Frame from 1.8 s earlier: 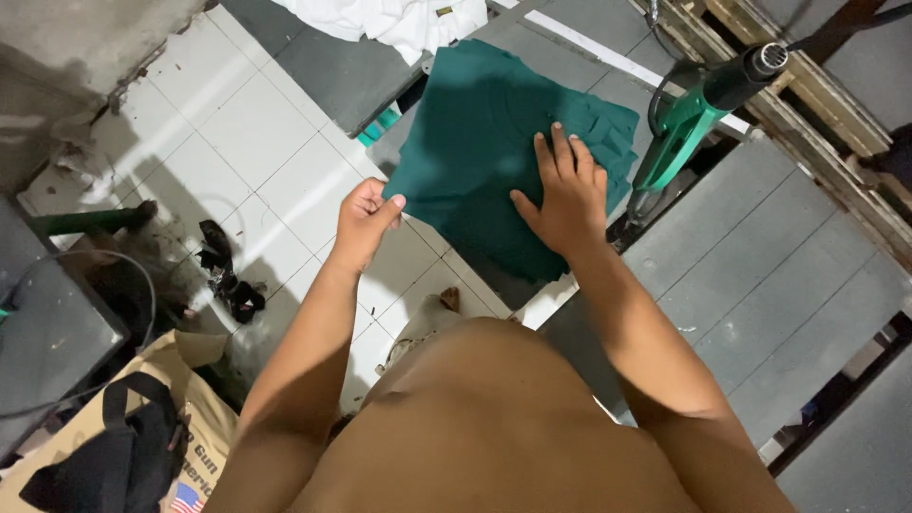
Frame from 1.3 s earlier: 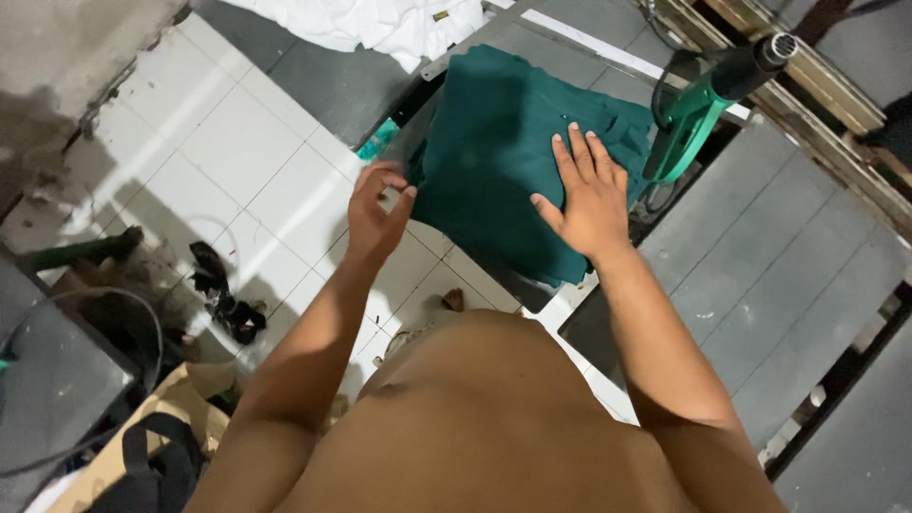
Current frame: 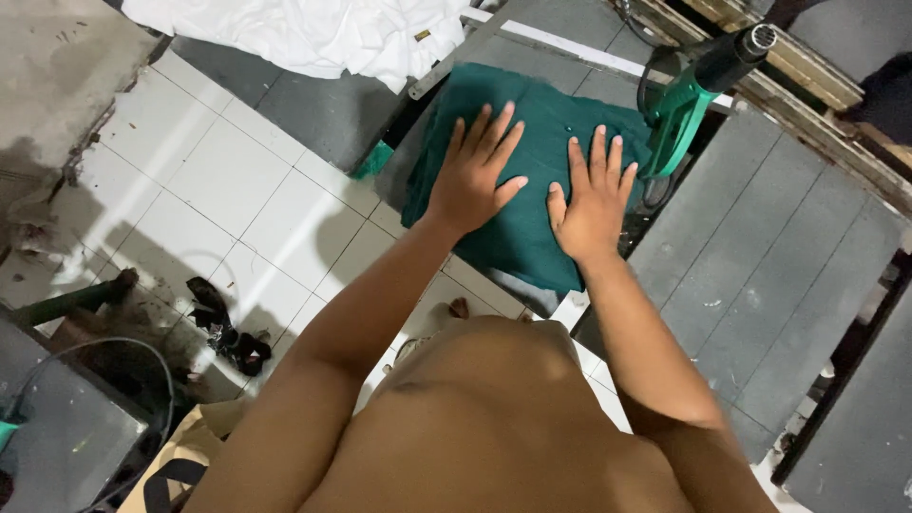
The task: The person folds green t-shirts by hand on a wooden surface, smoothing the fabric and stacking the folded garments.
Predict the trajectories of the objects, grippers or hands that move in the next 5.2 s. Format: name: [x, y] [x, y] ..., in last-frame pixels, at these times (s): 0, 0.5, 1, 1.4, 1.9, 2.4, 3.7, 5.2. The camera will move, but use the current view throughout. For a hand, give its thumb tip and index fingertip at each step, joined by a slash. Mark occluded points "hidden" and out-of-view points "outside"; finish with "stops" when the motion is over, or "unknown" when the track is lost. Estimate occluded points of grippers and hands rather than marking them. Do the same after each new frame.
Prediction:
right hand: [554, 180]/[574, 138] [538, 180]/[555, 135] [534, 177]/[557, 126] [541, 194]/[573, 142] [666, 292]/[710, 279] [711, 379]/[736, 357] outside outside

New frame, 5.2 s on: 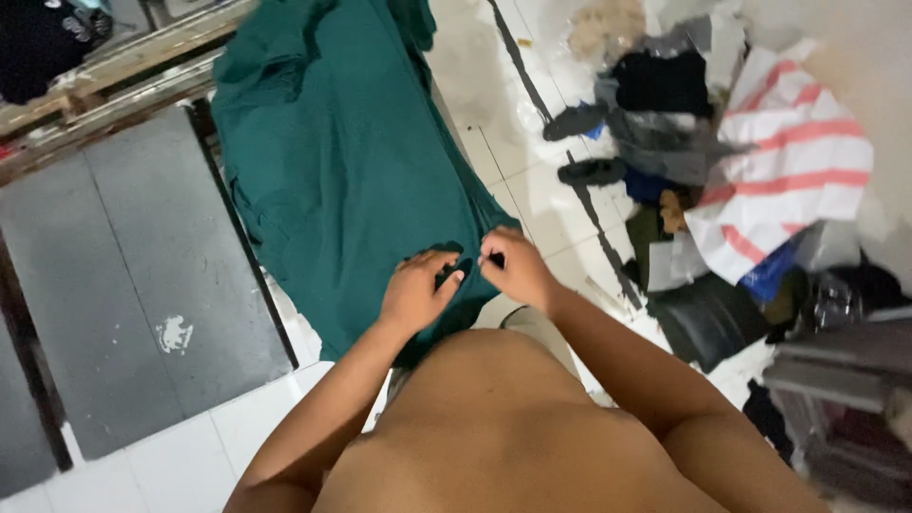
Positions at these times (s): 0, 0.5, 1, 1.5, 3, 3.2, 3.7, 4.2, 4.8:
green t-shirt: [349, 171] [369, 198] [372, 201] [286, 311] outside outside outside outside [34, 381]
left hand: [458, 271]/[456, 255] [401, 273]/[398, 264] [471, 313]/[452, 296] [284, 477]/[272, 468] outside outside outside outside outside
right hand: [479, 260]/[482, 253] [461, 258]/[446, 250] [367, 150]/[373, 158] [279, 185]/[257, 216] outside outside [179, 398]/[192, 409] [134, 411]/[148, 417] [145, 283]/[157, 279]

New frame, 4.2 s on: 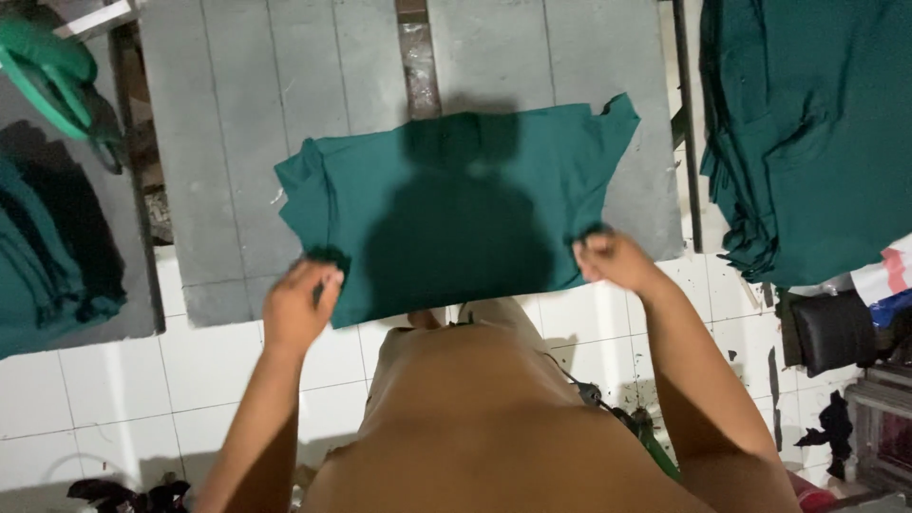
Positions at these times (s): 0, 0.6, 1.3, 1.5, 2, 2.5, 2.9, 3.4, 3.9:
green t-shirt: [456, 211] [467, 200] [464, 198] [460, 188] [471, 186] [445, 111] [446, 94] stops
left hand: [343, 278]/[337, 275] [325, 185]/[302, 173] [317, 192]/[299, 181] [315, 210]/[304, 188] [238, 147]/[243, 151] [208, 27]/[215, 28] [199, 2]/[194, 6] outside outside
right hand: [579, 253]/[582, 264] [582, 129]/[594, 129] [631, 135]/[629, 133] [643, 124]/[656, 133] [669, 91]/[673, 94] outside/[654, 5] outside outside outside

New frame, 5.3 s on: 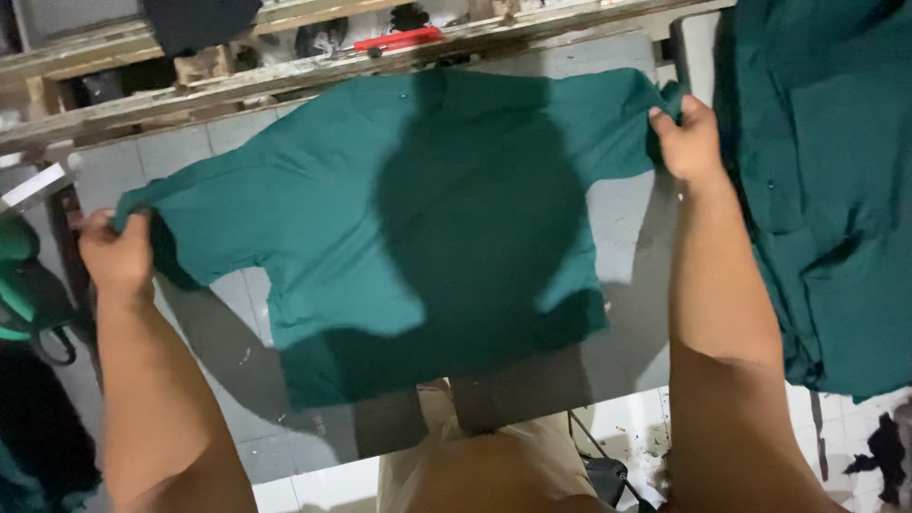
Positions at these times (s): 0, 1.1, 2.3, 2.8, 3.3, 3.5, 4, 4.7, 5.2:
green t-shirt: [428, 228] [476, 225] [389, 226] [389, 230] [386, 227] [385, 230] [385, 227] [400, 227] [402, 227]
left hand: [143, 210]/[135, 220] [557, 102]/[561, 65] [103, 198]/[90, 206] [298, 124]/[297, 124] [306, 104]/[285, 96] [288, 108]/[279, 105] [269, 110]/[251, 104] [160, 218]/[114, 199] [314, 377]/[305, 381]
right hand: [650, 110]/[662, 124] [648, 138]/[675, 115] [618, 124]/[625, 130] [436, 95]/[434, 74] [432, 81]/[431, 85] [438, 77]/[444, 81] [464, 80]/[478, 80] [551, 95]/[552, 79] [574, 292]/[586, 285]

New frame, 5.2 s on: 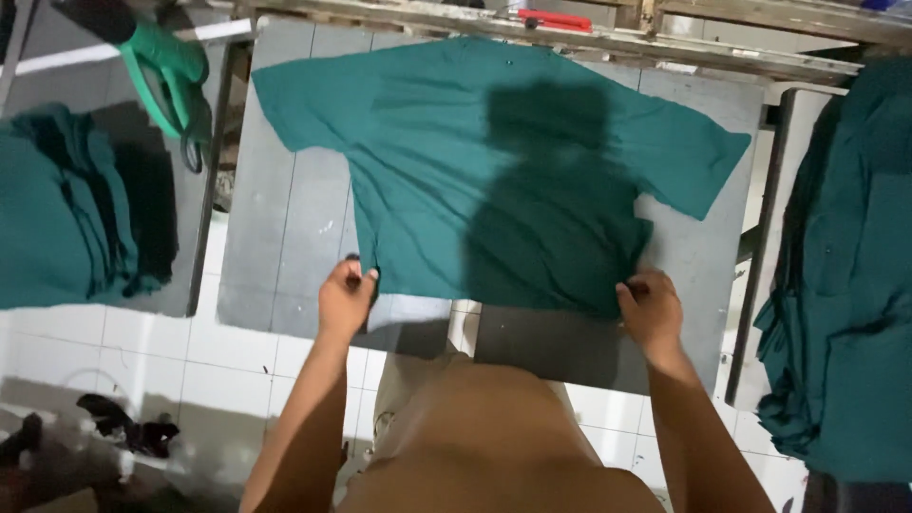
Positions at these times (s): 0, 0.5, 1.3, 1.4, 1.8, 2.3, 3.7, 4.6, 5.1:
green t-shirt: [496, 178] [485, 187] [465, 222] [472, 217] [470, 249] [460, 288] [500, 221] [513, 204] [520, 213]
left hand: [372, 275]/[362, 276] [331, 262]/[326, 267] [339, 298]/[334, 278] [346, 301]/[340, 285] [330, 287]/[328, 292] [327, 353]/[327, 361] [517, 335]/[514, 324] [697, 221]/[687, 218] [709, 233]/[705, 220]
right hand: [619, 288]/[631, 287] [630, 307]/[628, 297] [572, 331]/[589, 318] [568, 343]/[580, 344] [578, 354]/[580, 349] [576, 412]/[577, 403] [692, 234]/[697, 229] [738, 143]/[742, 143] [720, 151]/[742, 114]

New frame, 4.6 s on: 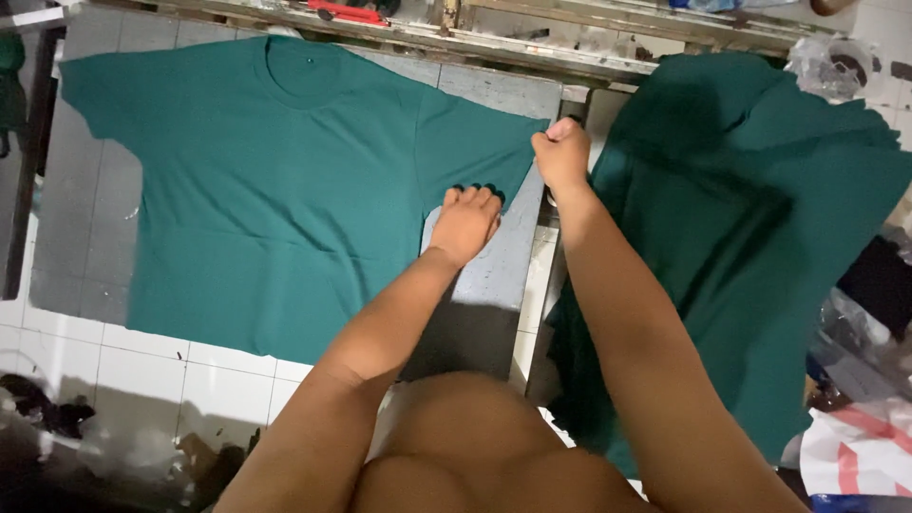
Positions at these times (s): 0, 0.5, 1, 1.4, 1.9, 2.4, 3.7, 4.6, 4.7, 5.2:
green t-shirt: [285, 192] [285, 201] [270, 209] [312, 193] [311, 195] [298, 191] [286, 192] [261, 185] stops
left hand: [498, 217]/[491, 214] [509, 230]/[508, 216] [290, 211]/[289, 199] [114, 155]/[103, 159] [112, 128]/[110, 131] [103, 134]/[101, 135] [66, 92]/[48, 86] [212, 126]/[193, 81] [223, 142]/[209, 99] [236, 92]/[227, 55]
right hand: [541, 140]/[547, 140] [512, 147]/[523, 110] [475, 167]/[476, 125] [411, 204]/[420, 168] [360, 249]/[382, 218] [364, 251]/[388, 219] [362, 248]/[386, 216] [349, 248]/[375, 218] [348, 248]/[374, 217] [342, 126]/[368, 96]

